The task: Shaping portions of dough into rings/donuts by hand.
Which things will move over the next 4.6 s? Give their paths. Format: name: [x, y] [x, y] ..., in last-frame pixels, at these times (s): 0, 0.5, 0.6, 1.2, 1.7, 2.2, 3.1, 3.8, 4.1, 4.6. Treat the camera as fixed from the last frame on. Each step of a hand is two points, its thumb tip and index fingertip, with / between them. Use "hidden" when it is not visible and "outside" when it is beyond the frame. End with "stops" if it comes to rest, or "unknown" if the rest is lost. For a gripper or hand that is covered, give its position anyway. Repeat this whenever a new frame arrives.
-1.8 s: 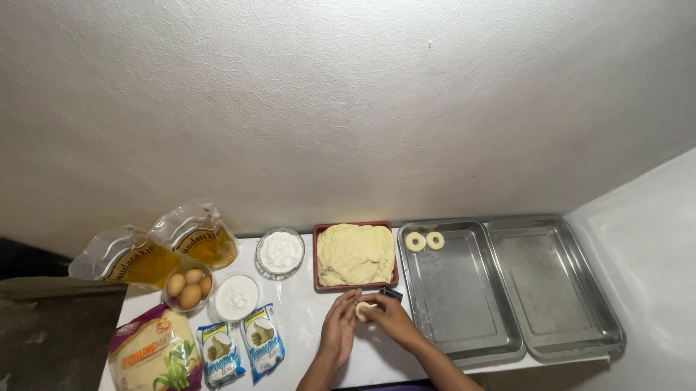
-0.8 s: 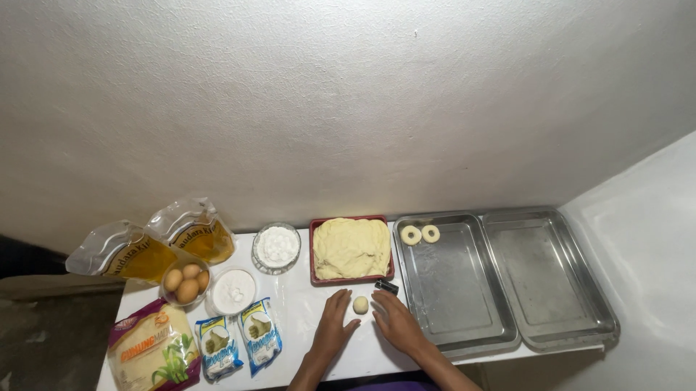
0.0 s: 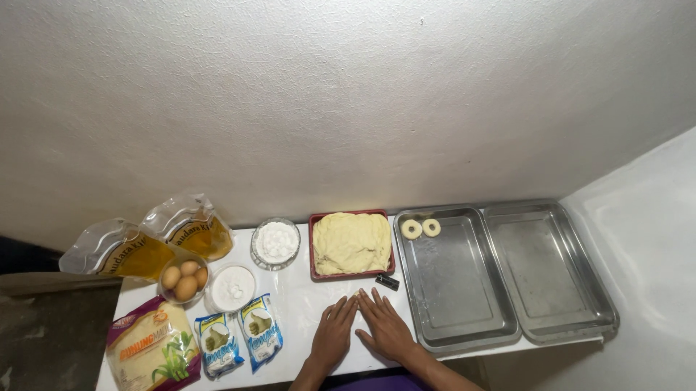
left hand: [347, 327]/[354, 301] [359, 323]/[360, 295] [356, 324]/[360, 295] [353, 321]/[354, 292] [328, 317]/[327, 293] [330, 317]/[329, 294] [355, 324]/[356, 293] [361, 322]/[360, 293] [355, 324]/[352, 295] [354, 326]/[351, 297]
right hand: [357, 331]/[360, 294] [379, 308]/[374, 289] [379, 308]/[374, 289] [368, 304]/[368, 288] [354, 306]/[360, 290] [355, 300]/[353, 289] [370, 307]/[365, 285] [376, 306]/[368, 287] stops

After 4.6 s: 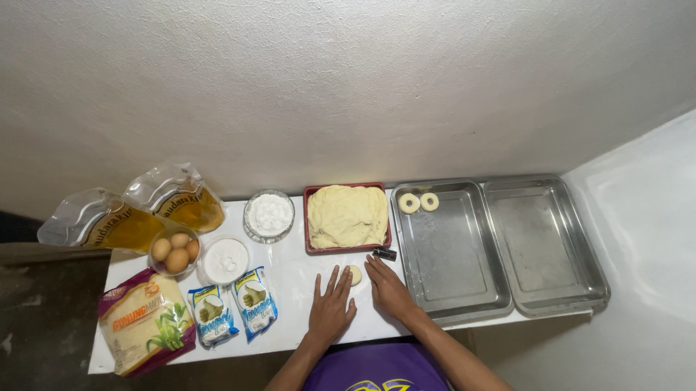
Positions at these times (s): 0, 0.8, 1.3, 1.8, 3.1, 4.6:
left hand: [351, 301]/[349, 272] [359, 301]/[360, 274] [350, 289]/[343, 267] [352, 291]/[343, 268] [349, 284]/[346, 274] [360, 297]/[359, 273]
right hand: [374, 281]/[367, 263] [375, 281]/[367, 263] [359, 286]/[360, 264] [352, 279]/[354, 266] [354, 283]/[351, 274] [374, 271]/[369, 265]

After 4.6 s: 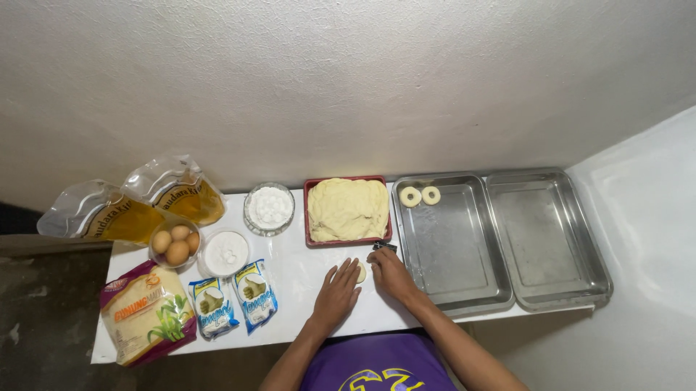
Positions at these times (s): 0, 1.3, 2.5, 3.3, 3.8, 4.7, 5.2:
small round piece of dough: [359, 273] [347, 266] stops
left hand: [359, 289]/[359, 266] [350, 283]/[341, 254] [357, 291]/[356, 263] [351, 291]/[350, 262] [356, 291]/[355, 262] [347, 288]/[341, 258] [346, 299]/[344, 266]

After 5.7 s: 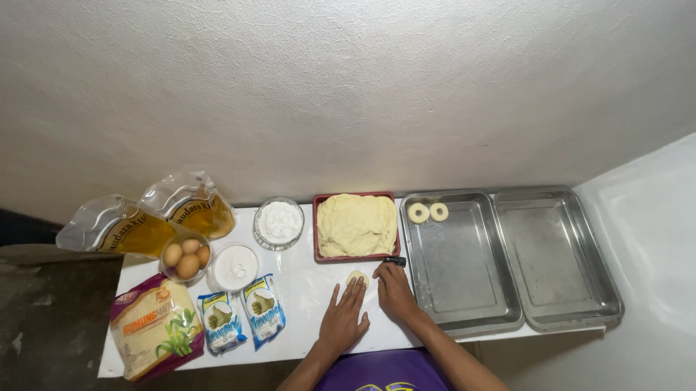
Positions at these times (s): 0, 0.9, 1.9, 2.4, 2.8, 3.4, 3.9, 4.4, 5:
left hand: [365, 315]/[363, 283] [362, 297]/[357, 271] [355, 298]/[348, 271] [362, 296]/[357, 271] [360, 299]/[355, 269] [349, 296]/[353, 277] [342, 311]/[352, 289] [353, 313]/[358, 288] [358, 315]/[366, 289]
right hand: [382, 281]/[376, 276] [360, 298]/[362, 271] [368, 290]/[369, 274] [368, 291]/[366, 272] [364, 294]/[361, 272] [364, 297]/[363, 275] [367, 310]/[359, 288] [376, 291]/[372, 277] [374, 291]/[372, 279]

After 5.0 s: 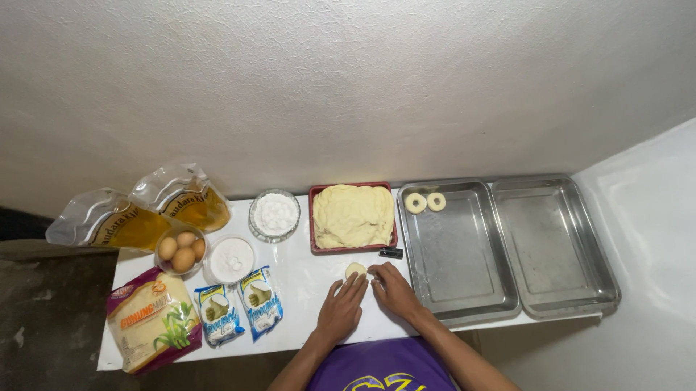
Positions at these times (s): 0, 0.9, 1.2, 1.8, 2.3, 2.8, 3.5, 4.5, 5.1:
left hand: [356, 305]/[364, 280] [362, 297]/[362, 268] [365, 294]/[363, 266] [365, 292]/[361, 264] [363, 293]/[358, 263] [339, 289]/[332, 262] [356, 288]/[350, 267] [360, 289]/[352, 261] [355, 287]/[353, 262]
right hand: [373, 282]/[370, 270] [373, 281]/[371, 270] [373, 281]/[371, 269] [375, 279]/[373, 267] [372, 277]/[370, 267] [355, 282]/[362, 260] [358, 279]/[358, 269] [366, 283]/[363, 262] [362, 284]/[361, 263]

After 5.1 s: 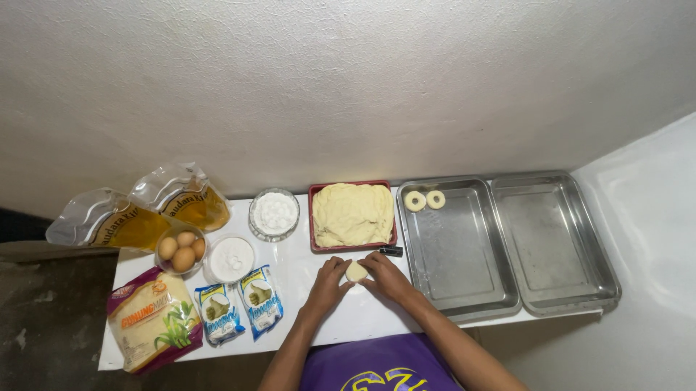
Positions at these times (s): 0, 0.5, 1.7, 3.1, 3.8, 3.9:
left hand: [353, 285]/[350, 260] [349, 282]/[349, 265] [347, 283]/[348, 267] [350, 300]/[358, 274] [361, 286]/[365, 272] [362, 285]/[365, 273]
right hand: [359, 282]/[359, 261] [351, 285]/[356, 260] [356, 287]/[357, 261] [379, 286]/[369, 271] stops

